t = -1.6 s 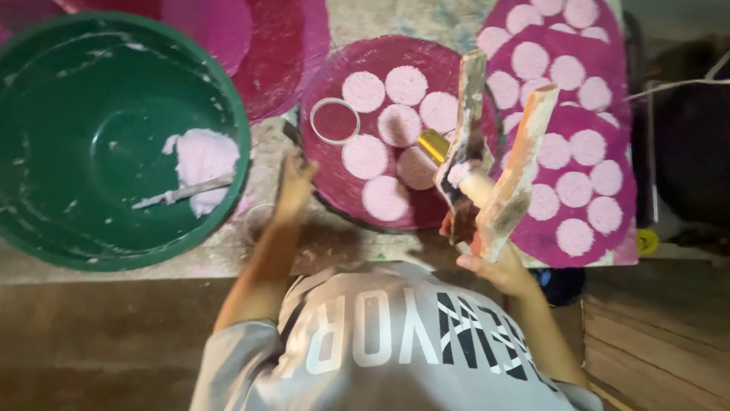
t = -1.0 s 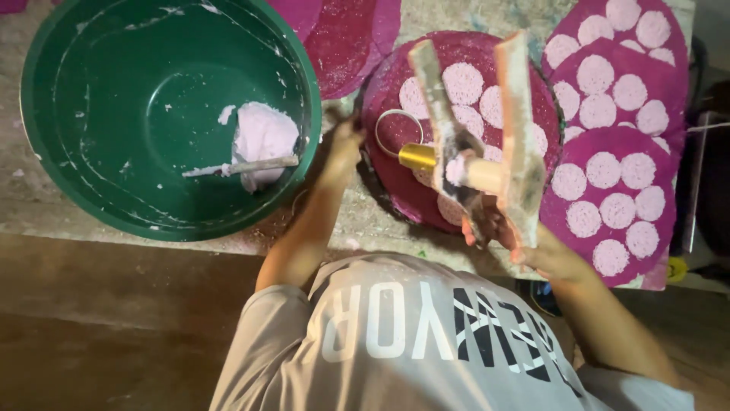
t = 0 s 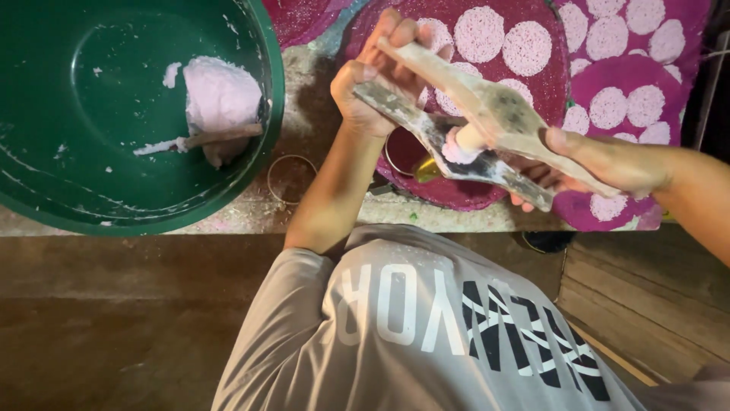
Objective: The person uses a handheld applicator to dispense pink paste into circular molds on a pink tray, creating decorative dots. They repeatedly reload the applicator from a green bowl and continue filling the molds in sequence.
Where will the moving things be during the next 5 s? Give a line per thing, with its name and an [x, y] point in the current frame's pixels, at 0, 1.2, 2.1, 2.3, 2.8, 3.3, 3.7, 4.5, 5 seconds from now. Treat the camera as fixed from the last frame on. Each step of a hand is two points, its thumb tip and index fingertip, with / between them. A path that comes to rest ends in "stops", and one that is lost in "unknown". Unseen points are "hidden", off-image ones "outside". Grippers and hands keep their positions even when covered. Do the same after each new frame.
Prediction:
wooden dough press with brass barrel: [473, 131] [414, 124] [410, 125] [498, 116] [569, 142] [561, 112] outside outside outside
white ring mold: [409, 152] [409, 152] [409, 152] [409, 152] [400, 151] [370, 141] [293, 184] [308, 176] [308, 176]
dark pink round mat with dough discs: [461, 97] [461, 97] [461, 97] [461, 97] [461, 97] [461, 97] [461, 97] [467, 85] [464, 76]
left hand: [369, 72]/[387, 30] [315, 46]/[329, 41] [293, 39]/[345, 38] [405, 160]/[361, 105] [417, 170]/[376, 116] [401, 168]/[350, 114] [322, 199]/[273, 162] [357, 70]/[356, 45] [357, 28]/[350, 15]
right hand: [549, 132]/[504, 171] [461, 133]/[462, 179] [469, 156]/[441, 159] [545, 191]/[485, 153] [585, 211]/[535, 150] [584, 173]/[522, 129] outside [545, 89]/[560, 81] [544, 83]/[562, 86]

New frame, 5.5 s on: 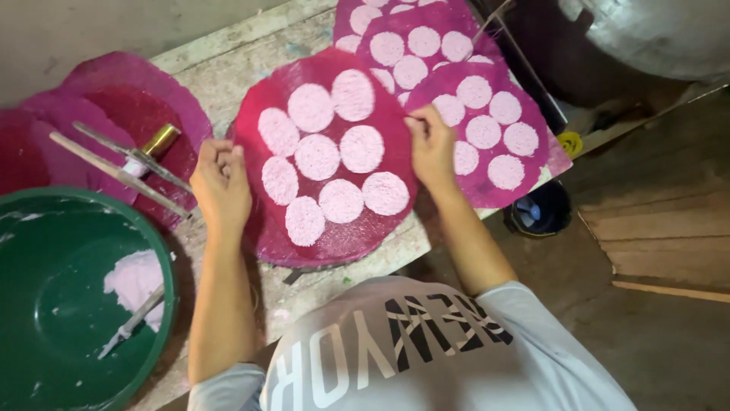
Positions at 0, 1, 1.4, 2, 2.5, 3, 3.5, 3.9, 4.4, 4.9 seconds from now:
wooden dough press with brass barrel: [137, 166] [137, 166] [137, 166] [228, 137] [280, 193] [270, 199] [275, 188] [272, 198] [277, 190] [267, 179]
white ring mold: [260, 304] [260, 304] [283, 305] [293, 266] [281, 214] stops
dark pink round mat with dough discs: [319, 158] [505, 125] stops
left hand: [240, 151]/[236, 153] [310, 171]/[305, 157] [279, 295]/[264, 289] [281, 273]/[277, 272] [222, 187]/[253, 152] [201, 193]/[228, 189] [217, 178]/[234, 181] [212, 187]/[231, 190] [217, 177]/[234, 178] [305, 203]/[275, 179]
right hand: [409, 121]/[409, 123] [495, 104]/[497, 92] [235, 192]/[217, 151] [241, 139]/[239, 136] [374, 163]/[385, 195] [332, 171]/[376, 189] [332, 164]/[369, 170] [329, 174]/[370, 190] [329, 160]/[364, 171] [355, 162]/[352, 172]

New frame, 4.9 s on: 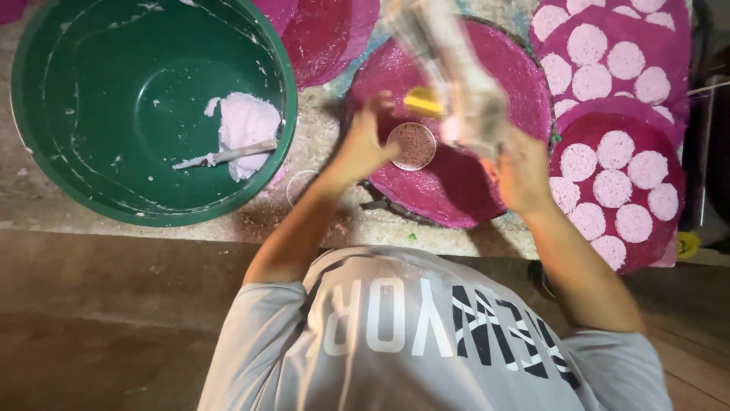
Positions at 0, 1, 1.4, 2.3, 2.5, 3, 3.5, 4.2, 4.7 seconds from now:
wooden dough press with brass barrel: [462, 103] [522, 378] outside [1, 262] [14, 259] [28, 263] outside outside [11, 307]
wooden spatula stick: [226, 155] [226, 155] [226, 155] [186, 182] [186, 132] [190, 150] [185, 172] [193, 210] [114, 265]
lump of pale pink dough: [248, 132] [248, 132] [248, 132] [248, 132] [248, 132] [248, 132] [248, 132] [179, 201] [212, 190]
left hand: [406, 138]/[391, 94] [472, 345]/[492, 327] [323, 361]/[328, 351] [73, 230]/[64, 215] [87, 231]/[76, 215] [90, 229]/[68, 210] [26, 250]/outside [34, 247]/outside [130, 263]/[74, 215]
right hand: [510, 141]/[478, 144] [528, 344]/[539, 289] outside/[472, 376] [210, 186]/[216, 175] [198, 140]/[210, 138] [199, 168]/[195, 152] [196, 180]/[188, 165] [219, 216]/[226, 209] [117, 285]/[101, 276]

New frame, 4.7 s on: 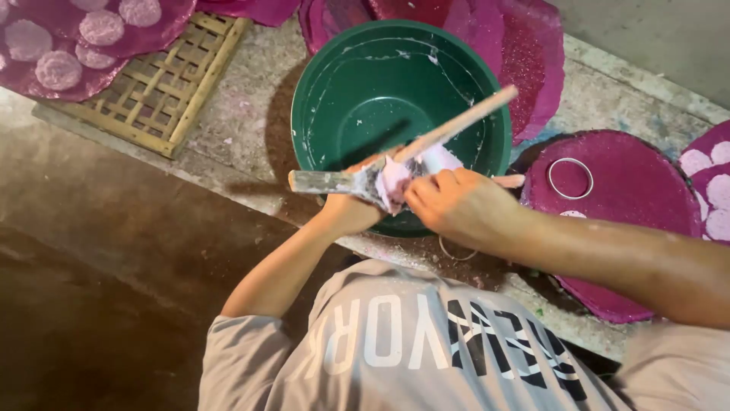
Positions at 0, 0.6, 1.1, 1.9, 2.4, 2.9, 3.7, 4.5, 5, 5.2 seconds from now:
wooden dough press with brass barrel: [388, 174] [390, 155] [395, 144] [404, 92] [499, 137] [585, 267] [687, 278] outside [637, 244] [640, 233]
white ring mold: [570, 178] [570, 178] [570, 178] [570, 178] [570, 178] [570, 178] [570, 178] [567, 216] [583, 217] [583, 217]
round pink tray: [611, 224] [611, 224] [611, 224] [611, 224] [611, 224] [611, 224] [583, 205] [638, 213] stops
wooden spatula stick: [456, 180] [449, 175] [455, 166] [445, 140] [473, 150] stops
left hand: [407, 192]/[403, 139] [402, 178]/[398, 117] [404, 156]/[393, 92] [406, 106]/[394, 62] [468, 185]/[481, 164] [549, 267]/[563, 247] [516, 151]/[509, 142] [545, 238]/[577, 182] [592, 137]/[657, 144] [595, 151]/[613, 142]
right hand: [430, 198]/[424, 186] [468, 191]/[465, 181] [469, 181]/[478, 173] [463, 156]/[457, 130] [596, 159]/[617, 85] [643, 313]/[699, 302] [673, 343]/[632, 297] [701, 332]/[675, 283] [676, 288]/[604, 291] [681, 263]/[624, 288]

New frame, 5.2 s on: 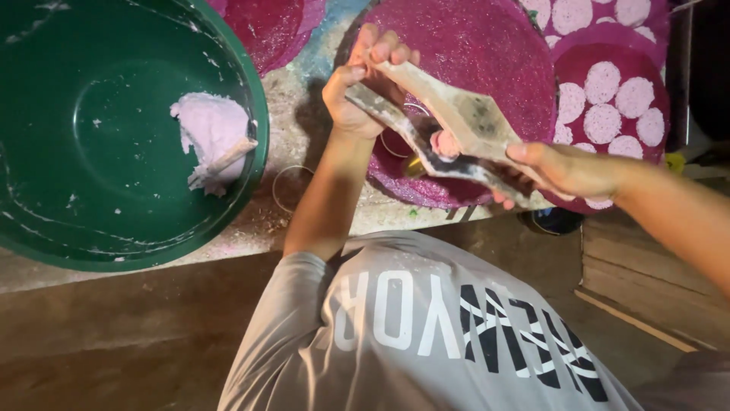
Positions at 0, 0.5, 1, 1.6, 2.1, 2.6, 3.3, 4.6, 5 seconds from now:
wooden dough press with brass barrel: [456, 135] [415, 119] [413, 98] [417, 100] [423, 104] [573, 109] [438, 75] [415, 48] [414, 34]
white ring mold: [404, 135] [404, 135] [404, 135] [404, 135] [404, 135] [415, 118] hidden [395, 85] [395, 85]
left hand: [353, 72]/[368, 43] [305, 55]/[321, 56] [307, 23]/[328, 25] [314, 37]/[336, 33] [328, 28]/[357, 13] [411, 152]/[397, 59] outside outside/[321, 4] outside
right hand: [510, 143]/[481, 182] [461, 129]/[476, 172] [455, 114]/[472, 148] [461, 114]/[476, 149] [461, 141]/[447, 130] [607, 171]/[538, 147] [487, 81]/[483, 131] [458, 55]/[472, 88] [461, 40]/[468, 67]

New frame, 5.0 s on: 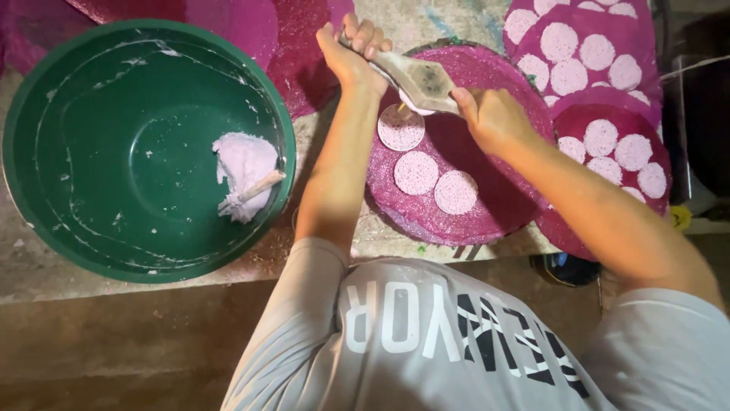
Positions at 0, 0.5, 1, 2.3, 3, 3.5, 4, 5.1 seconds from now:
wooden dough press with brass barrel: [420, 85] [441, 76] [543, 120] [428, 339] outside outside outside outside
white ring mold: [400, 127] [400, 127] [397, 122] [421, 67] stops
wooden spatula stick: [252, 192] [252, 192] [252, 192] [252, 192] [222, 206] [202, 215] [188, 203] [154, 226]
left hand: [332, 21]/[351, 40] [386, 123]/[383, 80] [380, 158]/[392, 132] [418, 374]/[437, 316] outside outside outside [20, 361]/outside
right hand: [460, 91]/[467, 113] [478, 94]/[470, 121] [561, 164]/[521, 164] [476, 330]/[454, 265] [154, 307]/[122, 319] [136, 276]/[122, 267] [103, 247]/[102, 240] [62, 324]/[63, 305]

